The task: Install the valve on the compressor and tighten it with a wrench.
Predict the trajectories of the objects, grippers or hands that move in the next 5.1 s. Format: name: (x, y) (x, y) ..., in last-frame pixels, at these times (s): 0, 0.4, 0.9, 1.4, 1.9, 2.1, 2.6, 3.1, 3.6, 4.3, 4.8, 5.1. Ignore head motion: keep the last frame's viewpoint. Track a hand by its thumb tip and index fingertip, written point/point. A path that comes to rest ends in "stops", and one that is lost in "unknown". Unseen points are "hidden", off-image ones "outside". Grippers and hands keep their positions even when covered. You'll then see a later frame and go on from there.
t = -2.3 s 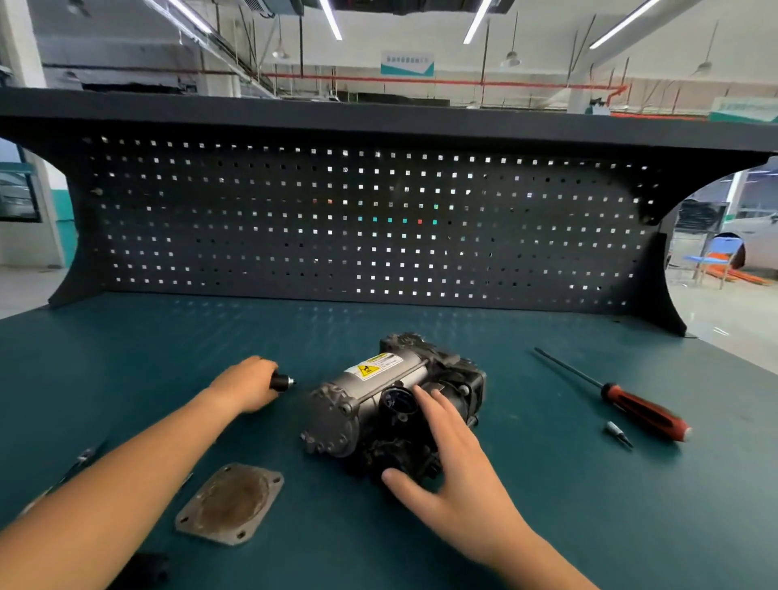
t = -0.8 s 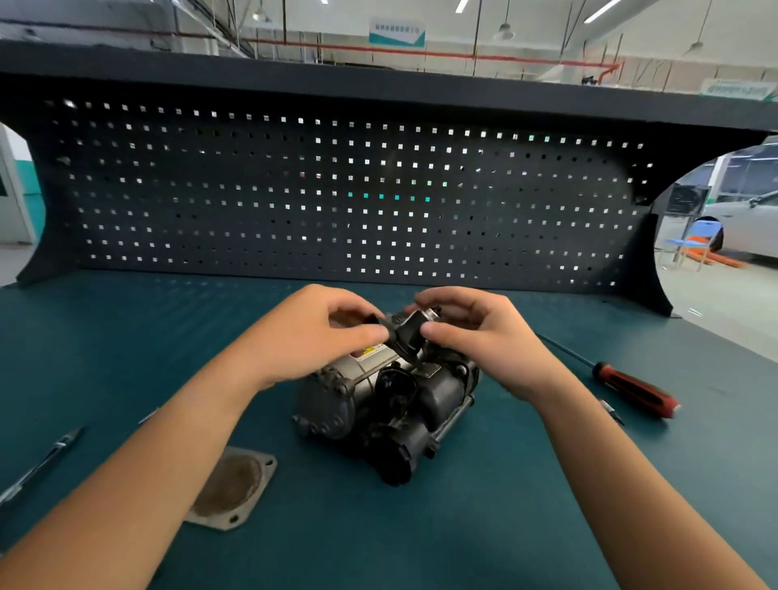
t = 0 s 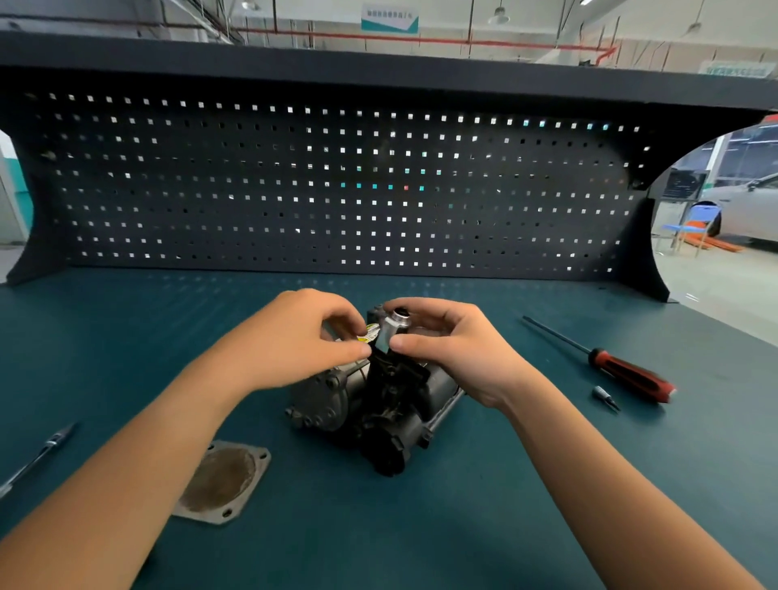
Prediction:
black valve with silver fitting: (389, 336) (388, 346) (389, 349) (389, 349) (391, 343) (390, 344) (400, 354) (416, 315) (392, 307) (395, 364) (396, 369) (402, 371)
left hand: (374, 348)/(372, 337) (381, 363)/(384, 353) (382, 368)/(382, 352) (401, 398)/(393, 356) (408, 387)/(399, 354) (374, 395)/(403, 349) (376, 389)/(407, 358) (393, 364)/(407, 296) (375, 298)/(380, 306) (385, 348)/(388, 348) (390, 363)/(401, 351) (396, 372)/(402, 358)
right hand: (386, 345)/(381, 308) (392, 361)/(379, 319) (391, 372)/(378, 342) (388, 371)/(376, 342) (387, 364)/(372, 351) (387, 360)/(374, 347) (395, 373)/(382, 353) (411, 320)/(390, 319) (424, 254)/(407, 295) (389, 346)/(395, 347) (388, 348)/(393, 356) (392, 351)/(396, 357)

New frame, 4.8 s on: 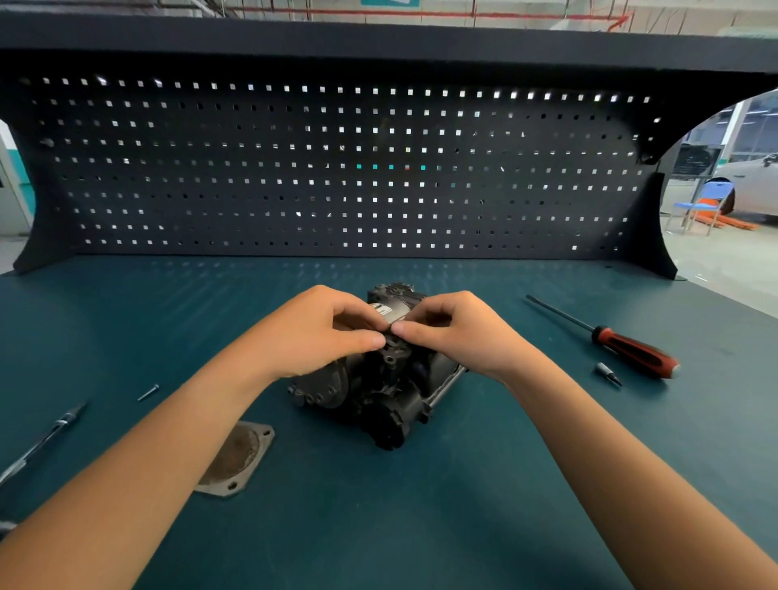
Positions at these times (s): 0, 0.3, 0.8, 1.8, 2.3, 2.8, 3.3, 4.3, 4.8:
black valve with silver fitting: (395, 346) (401, 347) (400, 340) (414, 364) (413, 360) (411, 361) (405, 363) (409, 365) (419, 369)
small silver screw: (148, 393) (148, 393) (148, 393) (148, 393) (148, 393) (148, 393) (148, 393) (302, 381) (413, 372)
left hand: (389, 339)/(400, 327) (395, 348)/(401, 333) (392, 394)/(409, 308) (399, 395)/(411, 341) (395, 368)/(407, 352) (396, 367)/(402, 353) (389, 367)/(394, 345) (133, 380)/(147, 375) (398, 360)/(416, 352)
right hand: (388, 326)/(393, 333) (391, 328)/(396, 334) (433, 294)/(435, 289) (461, 336)/(473, 315) (429, 357)/(425, 337) (405, 374)/(422, 329) (403, 376)/(419, 334) (419, 364)/(412, 340) (418, 359)/(414, 333)

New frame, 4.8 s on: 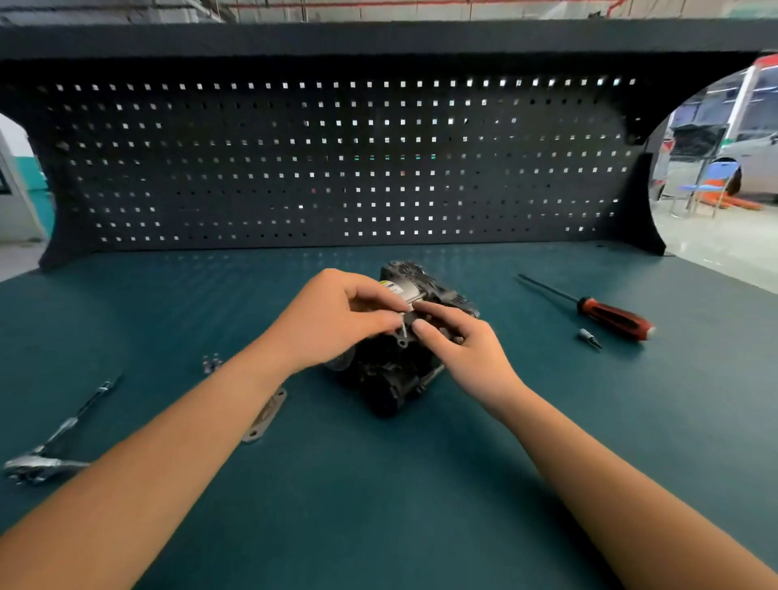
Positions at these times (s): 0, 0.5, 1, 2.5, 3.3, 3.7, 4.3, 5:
black valve with silver fitting: (411, 328) (417, 332) (424, 331) (396, 333) stops
silver bit socket with light tip: (108, 386) (108, 386) (108, 386) (108, 386) hidden hidden (425, 414) (431, 327)
left hand: (392, 319)/(405, 309) (405, 328)/(426, 323) (398, 332)/(413, 336) (284, 337)/(308, 329) unknown
right hand: (411, 323)/(408, 301) (410, 322)/(407, 299) (406, 345)/(406, 304) (403, 340)/(400, 328) (439, 301)/(437, 281) (345, 450)/(325, 398) (391, 459)/(361, 450) (383, 341)/(378, 389)

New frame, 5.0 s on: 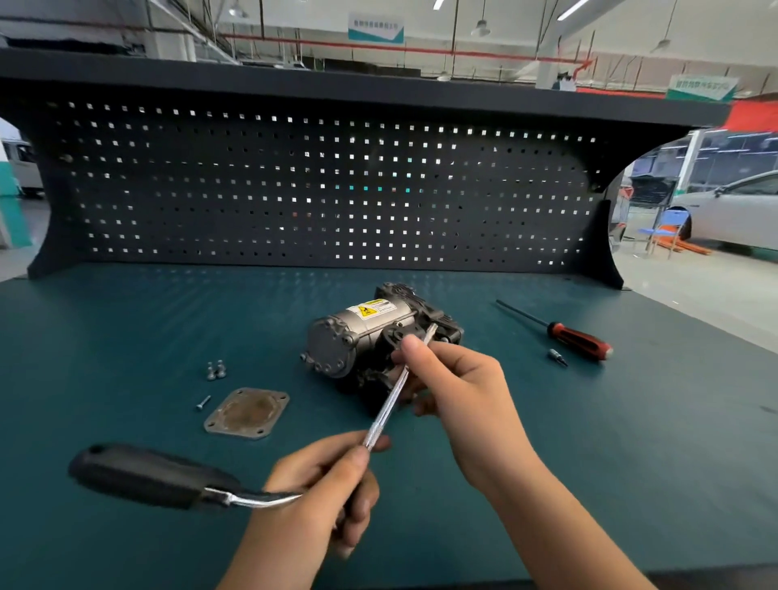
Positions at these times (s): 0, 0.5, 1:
ratchet wrench with extension bar: (261, 499) (283, 493) (327, 516)
silver bit socket with light tip: (429, 335) (431, 312) (425, 310)
left hand: (375, 461)/(400, 456) (392, 451)/(413, 417) unknown
right hand: (393, 342)/(387, 382) (421, 307)/(396, 331) (434, 291)/(381, 306)

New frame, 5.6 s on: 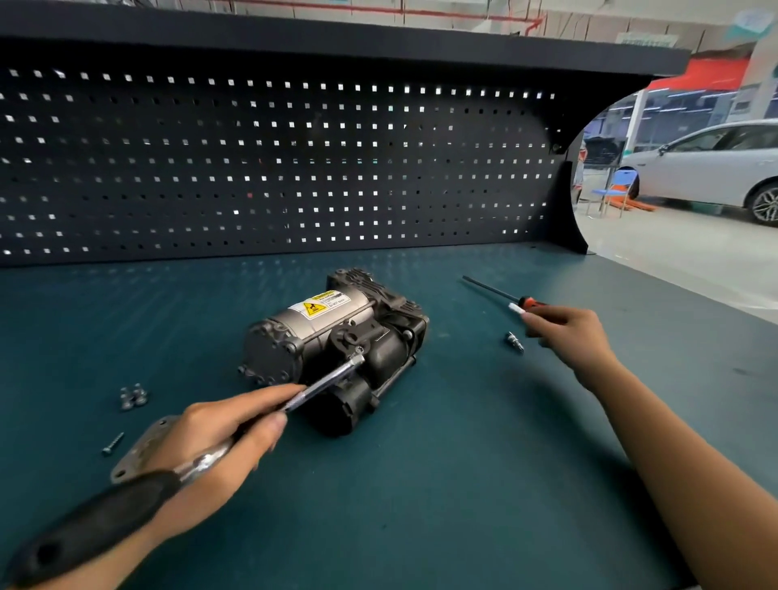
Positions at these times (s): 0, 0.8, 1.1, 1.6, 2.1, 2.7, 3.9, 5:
ratchet wrench with extension bar: (201, 465) (162, 432) (152, 438) (159, 443) (176, 463) (148, 435) (135, 441) (144, 447)
silver bit socket with light tip: (519, 311) (499, 348) stops
silver bit socket with dark tip: (514, 342) (357, 320) (358, 329) (361, 333) (365, 343) (370, 334) (366, 326) (363, 334)
left hand: (298, 408)/(310, 392) (261, 395)/(292, 378) (260, 399)/(292, 380) (264, 402)/(300, 385) (270, 414)/(301, 388) (269, 434)/(310, 413) (273, 430)/(317, 405) (264, 411)/(295, 415)
right hand: (523, 313)/(524, 316) (359, 318)/(362, 315) (360, 327)/(359, 320) (359, 341)/(350, 308) (362, 356)/(356, 324) (363, 346)/(343, 328) (370, 320)/(351, 330) (344, 341)/(334, 351)

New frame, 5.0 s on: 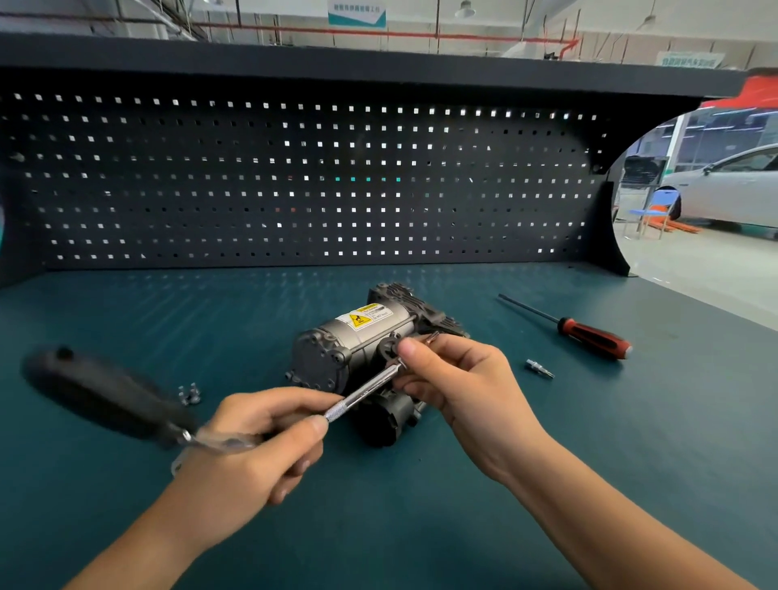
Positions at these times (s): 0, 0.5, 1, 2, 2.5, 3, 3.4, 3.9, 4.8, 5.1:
ratchet wrench with extension bar: (219, 443) (215, 400) (192, 383) (300, 276) (384, 194) (472, 172) (475, 181) (430, 172) (458, 212) (444, 208)
silver bit socket with dark tip: (419, 348) (405, 420) (380, 427) (422, 374) (516, 395) (443, 341) (435, 346) (418, 342) (425, 349) (439, 345)
left hand: (319, 417)/(351, 423) (297, 445)/(327, 453) (255, 450)/(290, 453) (392, 270)/(382, 242) (498, 194)/(491, 220) (498, 165)/(509, 217) (505, 189)/(514, 242) (461, 174)/(472, 219) (504, 205)/(500, 178) (443, 196)/(447, 153)
right hand: (404, 354)/(391, 363) (398, 425)/(385, 424) (374, 427)/(366, 426) (401, 389)/(405, 390) (470, 318)/(443, 343) (433, 323)/(439, 321) (427, 326)/(423, 331) (415, 315)/(410, 324) (408, 316)/(419, 330) (416, 300)/(425, 318)

